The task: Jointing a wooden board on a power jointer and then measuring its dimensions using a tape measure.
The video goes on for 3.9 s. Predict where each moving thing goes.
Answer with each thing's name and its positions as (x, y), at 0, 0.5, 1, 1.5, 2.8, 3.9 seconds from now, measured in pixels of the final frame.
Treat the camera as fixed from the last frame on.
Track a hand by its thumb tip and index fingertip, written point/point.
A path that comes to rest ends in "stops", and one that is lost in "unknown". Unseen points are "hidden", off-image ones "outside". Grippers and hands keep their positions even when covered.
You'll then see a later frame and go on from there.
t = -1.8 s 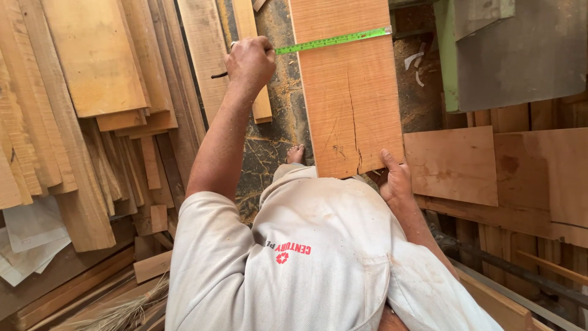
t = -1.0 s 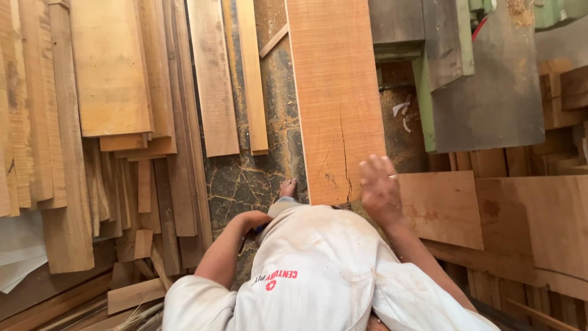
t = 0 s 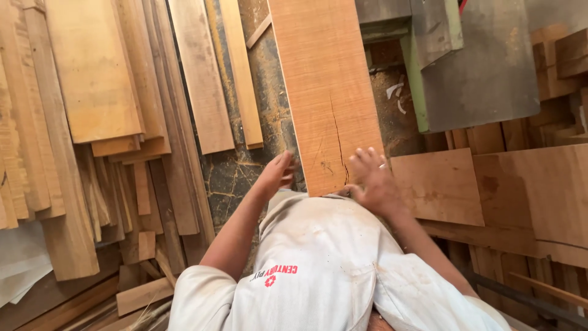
long cracked wooden board: (327, 96) (333, 84) (369, 83) (347, 96) (376, 241) (370, 222)
left hand: (290, 156)/(296, 160) (325, 143)/(319, 144) (344, 114)/(336, 106) (331, 139)/(324, 133) (355, 230)/(329, 219) (359, 278)/(334, 248)
right hand: (351, 183)/(358, 152) (331, 193)/(347, 158) (362, 176)/(374, 160) (384, 185)/(383, 169) (409, 291)/(393, 279) outside

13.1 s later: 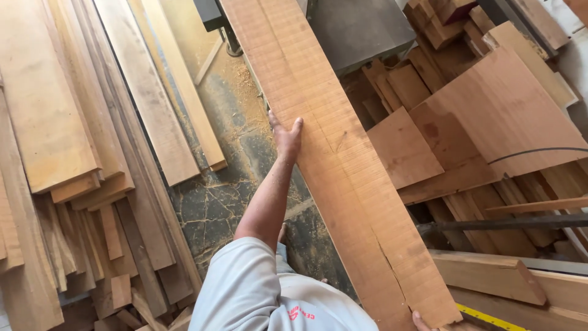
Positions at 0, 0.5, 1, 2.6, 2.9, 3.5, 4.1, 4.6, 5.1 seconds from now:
long cracked wooden board: (338, 161) (333, 153) (325, 146) (317, 109) (317, 108) (318, 114) (317, 112) (312, 102) (306, 97)
left hand: (300, 120)/(267, 111) (296, 109)/(263, 101) (289, 98)/(257, 91) (279, 55)/(249, 48) (277, 45)/(246, 39) (291, 42)/(289, 32) (287, 123)/(270, 95) (337, 172)/(296, 161) (323, 156)/(285, 147)

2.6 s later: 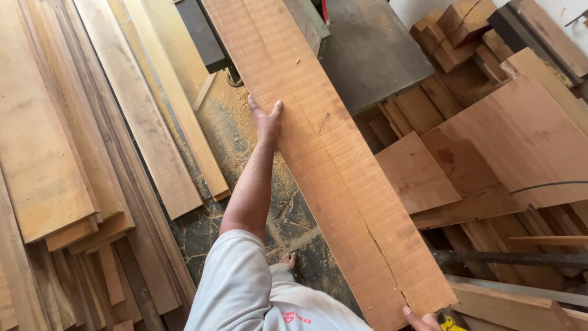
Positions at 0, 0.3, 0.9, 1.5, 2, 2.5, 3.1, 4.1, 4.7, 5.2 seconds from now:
long cracked wooden board: (323, 154) (324, 156) (324, 154) (324, 160) (319, 156) (312, 151) (307, 145) (293, 114) (281, 93) (271, 83)
left hand: (280, 103)/(247, 95) (278, 92)/(243, 86) (295, 106)/(292, 93) (302, 246)/(281, 220) (349, 230)/(305, 218) (333, 211)/(292, 202) (321, 191)/(281, 183) (299, 144)/(261, 137) (285, 116)/(247, 110) (274, 102)/(237, 95)
right hand: (411, 320)/(420, 303) (404, 299)/(414, 290) (403, 291)/(405, 285) (394, 285)/(392, 283) (382, 273)/(379, 274) (370, 258)/(363, 261) (358, 238)/(351, 240) (334, 189)/(331, 192) (317, 157)/(315, 160) (306, 140)/(303, 145)

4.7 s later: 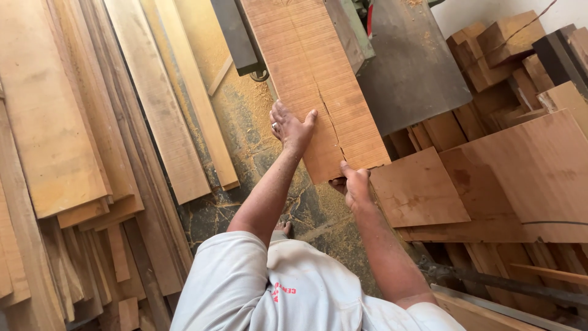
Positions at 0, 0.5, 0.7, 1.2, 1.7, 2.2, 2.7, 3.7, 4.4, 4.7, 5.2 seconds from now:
long cracked wooden board: (314, 90) (303, 76) (303, 74) (306, 65) (310, 58) (310, 54) (308, 42) (304, 20) (296, 8) (295, 3) outside
left hand: (314, 113)/(275, 102) (304, 97)/(266, 85) (306, 109)/(272, 96) (304, 112)/(277, 103) (304, 103)/(278, 94) (302, 98)/(276, 88) (299, 83)/(273, 74) (292, 57)/(268, 49) (279, 35)/(265, 38) (269, 23)/(265, 28) (265, 12)/(262, 17)
right hand: (343, 162)/(340, 164) (332, 143)/(329, 147) (331, 140)/(326, 144) (328, 124)/(324, 131) (351, 114)/(351, 117) (367, 47)/(375, 31) (370, 46)/(377, 29) (345, 42)/(342, 33) (339, 51)/(330, 28) (335, 37)/(326, 16) (331, 23)/(323, 8)

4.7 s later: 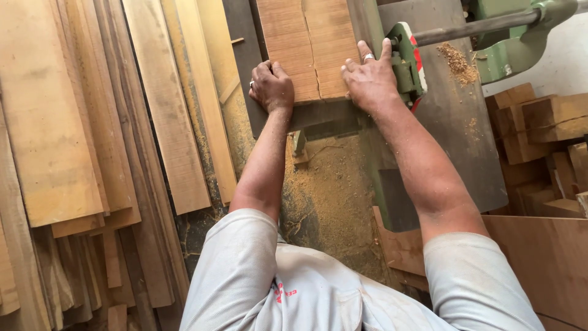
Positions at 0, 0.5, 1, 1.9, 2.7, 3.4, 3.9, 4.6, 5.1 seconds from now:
long cracked wooden board: (309, 50) (305, 35) (307, 28) outside outside (260, 8) (283, 105) (292, 243) outside
left hand: (277, 63)/(272, 64) (273, 47)/(269, 49) (274, 33)/(268, 34) outside (275, 29)/outside (300, 32)/(250, 8) (312, 168)/(278, 138) (307, 297)/(299, 265) outside
right hand: (350, 94)/(343, 67) (347, 75)/(341, 54) (382, 87)/(400, 50) (391, 119)/(394, 99) (403, 119)/(406, 111) (410, 126)/(413, 117) (308, 227)/(319, 191) (320, 315)/(320, 276) outside

